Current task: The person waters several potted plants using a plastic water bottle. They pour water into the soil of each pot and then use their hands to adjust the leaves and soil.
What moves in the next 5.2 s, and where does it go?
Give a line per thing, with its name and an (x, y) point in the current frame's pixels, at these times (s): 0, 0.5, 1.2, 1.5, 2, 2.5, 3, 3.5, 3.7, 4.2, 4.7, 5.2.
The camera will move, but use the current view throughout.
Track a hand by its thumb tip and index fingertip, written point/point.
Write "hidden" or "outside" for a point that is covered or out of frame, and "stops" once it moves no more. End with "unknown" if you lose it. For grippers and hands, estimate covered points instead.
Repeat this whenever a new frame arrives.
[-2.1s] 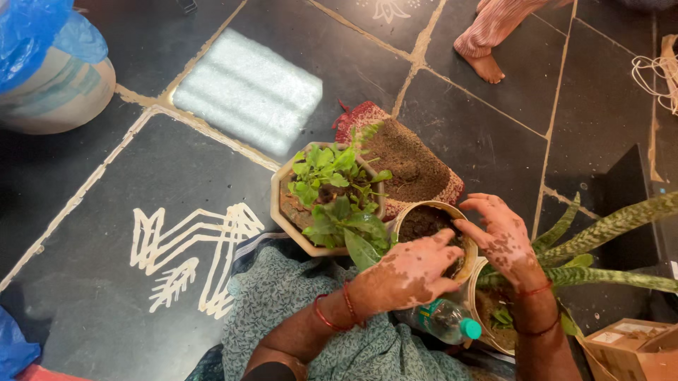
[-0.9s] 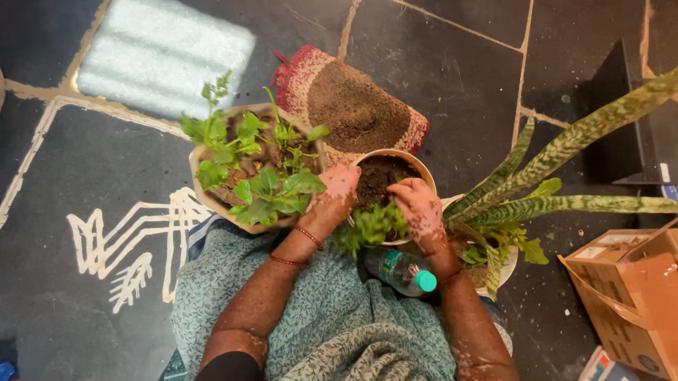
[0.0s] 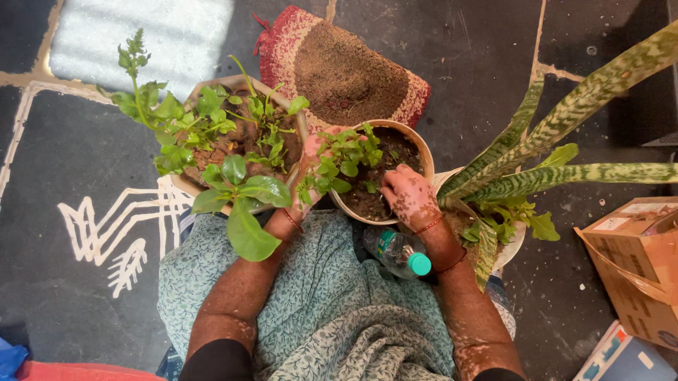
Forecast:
clear plastic water bottle with green label and cap: (395, 251) (395, 251) (395, 251) (395, 251) (396, 254) (444, 257) (423, 162) (330, 115) (326, 118) (320, 126) (327, 111) (278, 93)
left hand: (337, 143)/(351, 131) (325, 132)/(345, 119) (338, 136)/(333, 136) (332, 131)/(330, 120) (341, 125)/(334, 101) (361, 236)/(382, 182) (298, 150)/(308, 81) (233, 121)/(201, 57) (231, 128)/(194, 59) (264, 142)/(200, 61) (333, 161)/(259, 66) (296, 130)/(219, 64)
right hand: (383, 188)/(387, 184) (385, 184)/(383, 179) (400, 236)/(394, 215) (414, 299)/(403, 252) (402, 276)/(413, 233) (480, 298)/(516, 223) (443, 199)/(492, 142) (442, 150)/(445, 139) (422, 151)/(427, 132) (415, 156)/(419, 138) (415, 154)/(415, 138) (414, 150)/(413, 140)

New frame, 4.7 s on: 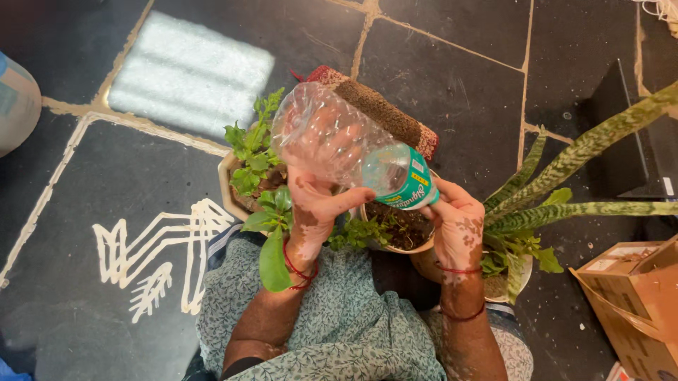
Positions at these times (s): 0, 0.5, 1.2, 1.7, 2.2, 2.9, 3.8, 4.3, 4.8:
clear plastic water bottle with green label and cap: (358, 151) (323, 135) (326, 133) (410, 114) (559, 111) (429, 68) (250, 161) (266, 188) (379, 181)
left hand: (372, 195)/(311, 113) (341, 167)/(275, 110) (331, 162)/(288, 113) (429, 160)/(361, 74) (588, 155)/(522, 48) (422, 89)/(392, 58) (251, 182)/(212, 142) (274, 216)/(216, 165) (387, 215)/(335, 162)
right hand: (431, 191)/(430, 177) (433, 187)/(431, 179) (416, 209)/(415, 176) (527, 196)/(522, 174) (597, 195)/(587, 173) (627, 102)/(630, 92) (661, 37)/(663, 27) (657, 56)/(660, 44) (493, 207)/(487, 197)

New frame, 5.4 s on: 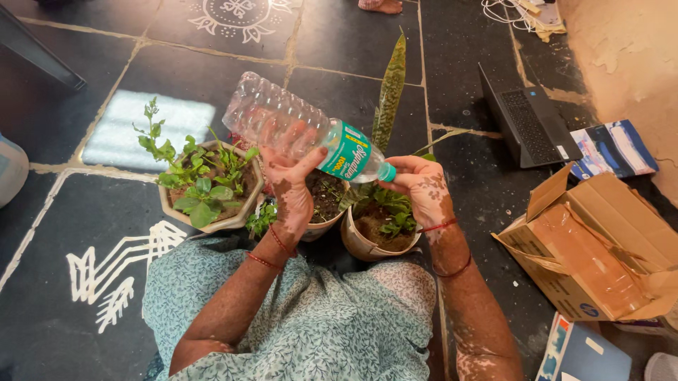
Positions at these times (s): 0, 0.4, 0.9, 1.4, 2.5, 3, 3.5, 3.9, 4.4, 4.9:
clear plastic water bottle with green label and cap: (307, 133) (313, 128) (283, 131) (256, 142) (293, 143) (325, 133) (329, 123) (323, 129) (297, 133) (260, 128)
left hand: (324, 152)/(270, 116) (342, 149)/(298, 121) (302, 141)/(290, 130) (277, 151)/(271, 142) (319, 155)/(308, 138) (352, 154)/(323, 131) (353, 143)/(327, 124) (337, 142)/(332, 135) (304, 141)/(302, 140) (269, 139)/(267, 131)
right hand: (390, 173)/(385, 162) (393, 173)/(389, 160) (423, 132)/(418, 124) (416, 143)/(410, 137) (404, 180)/(394, 169) (400, 182)/(392, 168) (398, 170)/(397, 164) (390, 174)/(389, 168) (404, 175)/(399, 167) (390, 166)/(388, 159)

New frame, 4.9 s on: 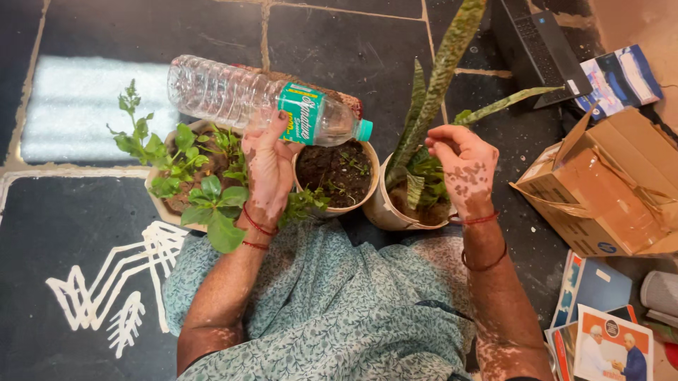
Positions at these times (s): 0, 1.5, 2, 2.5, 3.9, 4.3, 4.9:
clear plastic water bottle with green label and cap: (265, 105) (207, 99) outside outside outside outside outside
left hand: (280, 119)/(274, 108) (257, 119)/(215, 85) (75, 188)/(70, 179) (48, 236)/(38, 209) (108, 191)/(23, 183) (33, 203)/outside (24, 243)/outside
right hand: (434, 138)/(429, 129) (326, 134)/(318, 118) (194, 121)/(182, 106) (170, 88)/(141, 79) (167, 153)/(147, 125) (144, 138)/(128, 116) (106, 101)/(80, 95)

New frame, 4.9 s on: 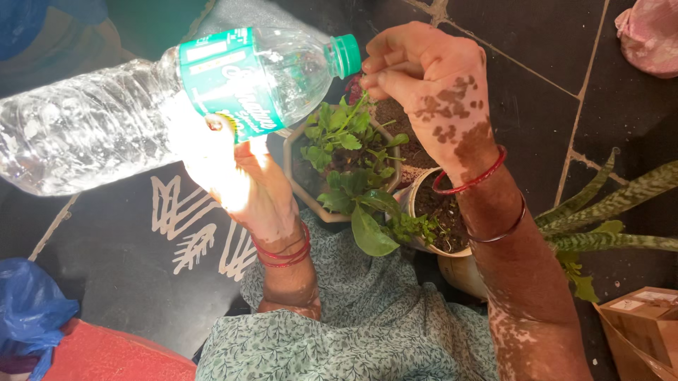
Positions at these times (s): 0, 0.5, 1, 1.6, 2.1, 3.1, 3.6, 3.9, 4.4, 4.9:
clear plastic water bottle with green label and cap: (175, 109) (181, 105) (204, 98) (225, 88) (228, 85) (234, 80) (225, 78) (217, 81) (194, 87) (177, 90)
left hand: (224, 146)/(207, 127) (241, 134)/(205, 123) (281, 133)/(218, 104) (289, 125)/(257, 95) (276, 117)/(252, 101) (288, 114)/(251, 86) (281, 115)/(250, 99) (290, 125)/(241, 98) (269, 127)/(222, 106) (243, 129)/(193, 98)
right hand: (386, 68)/(372, 52) (365, 95)/(356, 78) (377, 114)/(374, 78) (420, 96)/(415, 79) (418, 122)/(404, 108) (422, 121)/(413, 108) (389, 162)/(379, 145) (375, 134)/(366, 117) (352, 121)/(342, 112) (363, 116)/(339, 97)

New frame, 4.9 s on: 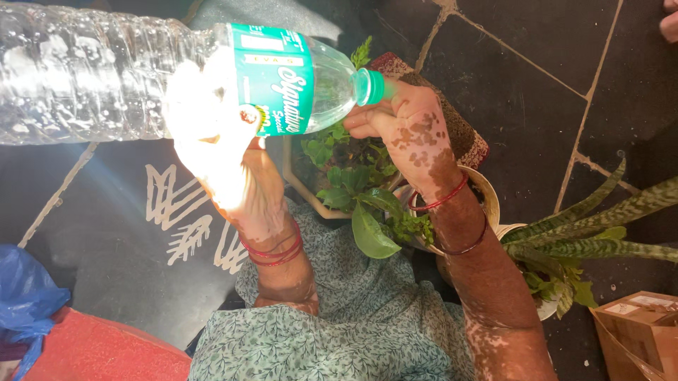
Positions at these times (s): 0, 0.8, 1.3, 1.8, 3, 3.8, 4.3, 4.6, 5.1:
clear plastic water bottle with green label and cap: (180, 80) (285, 77) (452, 112) (474, 122) (468, 116) (618, 184) (633, 217) (617, 207) (614, 202)
left hand: (248, 123)/(197, 89) (338, 132)/(315, 109) (494, 180)/(462, 107) (512, 189)/(489, 131) (484, 148)/(476, 118) (631, 257)/(616, 186) (645, 282)/(625, 211) (630, 264)/(605, 199) (624, 252)/(603, 199)
right hand: (371, 113)/(347, 91) (444, 141)/(446, 119) (527, 186)/(526, 169) (528, 199)/(528, 184) (558, 204)/(560, 189) (664, 292)/(656, 271) (652, 304)/(645, 283) (644, 298)/(637, 280) (631, 294)/(628, 277)

